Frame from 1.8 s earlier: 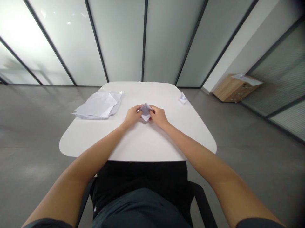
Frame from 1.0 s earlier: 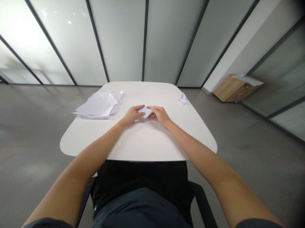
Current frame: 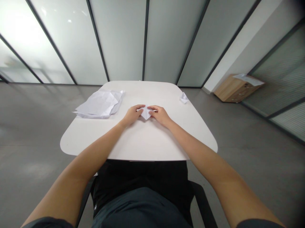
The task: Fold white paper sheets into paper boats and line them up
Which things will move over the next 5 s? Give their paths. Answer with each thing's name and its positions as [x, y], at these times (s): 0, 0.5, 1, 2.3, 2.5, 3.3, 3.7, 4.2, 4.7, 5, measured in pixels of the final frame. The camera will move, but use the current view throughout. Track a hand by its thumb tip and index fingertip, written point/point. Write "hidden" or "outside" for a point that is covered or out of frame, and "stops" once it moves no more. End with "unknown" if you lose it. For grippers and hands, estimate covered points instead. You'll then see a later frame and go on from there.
left hand: [144, 111]/[145, 106] [141, 114]/[142, 113] [142, 118]/[143, 116] [141, 114]/[143, 111] [141, 114]/[143, 114] [140, 115]/[142, 113] [139, 116]/[143, 110] [143, 115]/[142, 113] [141, 113]/[143, 113] [140, 116]/[141, 116]
right hand: [149, 112]/[147, 108] [149, 114]/[146, 114] [150, 116]/[147, 116] [150, 115]/[147, 112] [149, 115]/[146, 114] [149, 114]/[148, 113] [150, 115]/[148, 113] [151, 114]/[150, 113] [151, 113]/[149, 114] [150, 116]/[147, 117]

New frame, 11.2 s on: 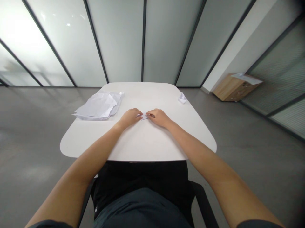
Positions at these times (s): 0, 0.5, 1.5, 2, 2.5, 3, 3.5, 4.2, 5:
folded white paper boat: [145, 116] [144, 113] [145, 114] [145, 111] [144, 110] [144, 114] stops
left hand: [142, 117]/[143, 114] [143, 117]/[145, 108] [142, 109]/[142, 110] [139, 108]/[139, 108] [138, 108]/[139, 106] [136, 112]/[137, 112] [144, 122]/[142, 111] [145, 114]/[140, 102] [139, 116]/[139, 111]
right hand: [148, 116]/[145, 115] [148, 115]/[145, 107] [148, 111]/[148, 110] [150, 110]/[149, 108] [152, 110]/[151, 109] [152, 114]/[151, 114] [152, 114]/[150, 113] [145, 117]/[150, 114] [150, 116]/[148, 113]

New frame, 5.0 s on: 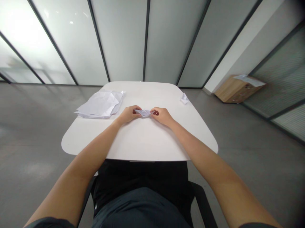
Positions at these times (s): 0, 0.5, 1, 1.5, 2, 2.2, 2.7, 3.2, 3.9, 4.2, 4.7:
folded white paper boat: [144, 113] [148, 112] [163, 104] [176, 98] stops
creased white paper sheet: [99, 104] [99, 104] [99, 104] [99, 104] [99, 104] [99, 104] [98, 104] [126, 105] [142, 114] [142, 115] [145, 116]
left hand: [141, 116]/[141, 110] [140, 115]/[140, 106] [140, 115]/[141, 112] [140, 115]/[141, 113] [130, 107]/[131, 107] [120, 103]/[120, 101] [118, 106]/[121, 102] [143, 116]/[142, 116] [150, 123]/[152, 122] [135, 115]/[137, 112] [133, 115]/[134, 112]

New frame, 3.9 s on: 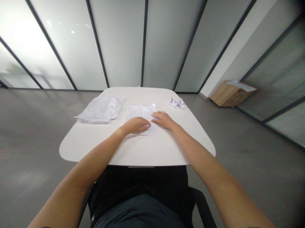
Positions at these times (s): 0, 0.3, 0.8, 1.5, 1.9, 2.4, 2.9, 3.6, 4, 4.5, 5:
creased white paper sheet: [141, 119] [141, 120] [144, 121] [144, 120] [144, 119] [144, 119] [144, 118] [146, 116] [147, 115] [148, 116] [145, 121]
left hand: [148, 127]/[150, 126] [134, 120]/[135, 117] [131, 120]/[133, 117] [131, 118]/[131, 111] [129, 116]/[126, 103] [130, 117]/[126, 105] [134, 114]/[132, 112] [133, 113]/[131, 111] [133, 114]/[131, 112] [133, 113]/[132, 112] [135, 114]/[135, 111]
right hand: [152, 121]/[150, 116] [152, 122]/[151, 116] [155, 124]/[153, 116] [157, 119]/[157, 114] [157, 119]/[157, 114] [157, 119]/[157, 114] [157, 118]/[157, 115] [159, 113]/[160, 114] [159, 115]/[161, 114] [161, 114]/[162, 111] [161, 113]/[160, 113]

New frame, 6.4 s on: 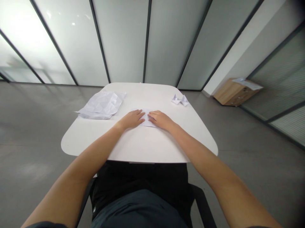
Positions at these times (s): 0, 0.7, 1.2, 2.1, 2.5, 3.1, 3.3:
creased white paper sheet: [146, 118] [145, 117] [145, 116] [144, 114] [152, 114] [152, 109] [152, 109]
left hand: [143, 120]/[145, 114] [143, 123]/[138, 110] [139, 118]/[133, 107] [140, 109]/[140, 104] [148, 109]/[153, 109] [141, 104]/[143, 103] [141, 106]/[141, 104]
right hand: [149, 119]/[146, 116] [150, 123]/[150, 113] [152, 123]/[151, 113] [150, 119]/[147, 115] [156, 107]/[148, 112] [161, 109]/[154, 107] [162, 107]/[157, 106]

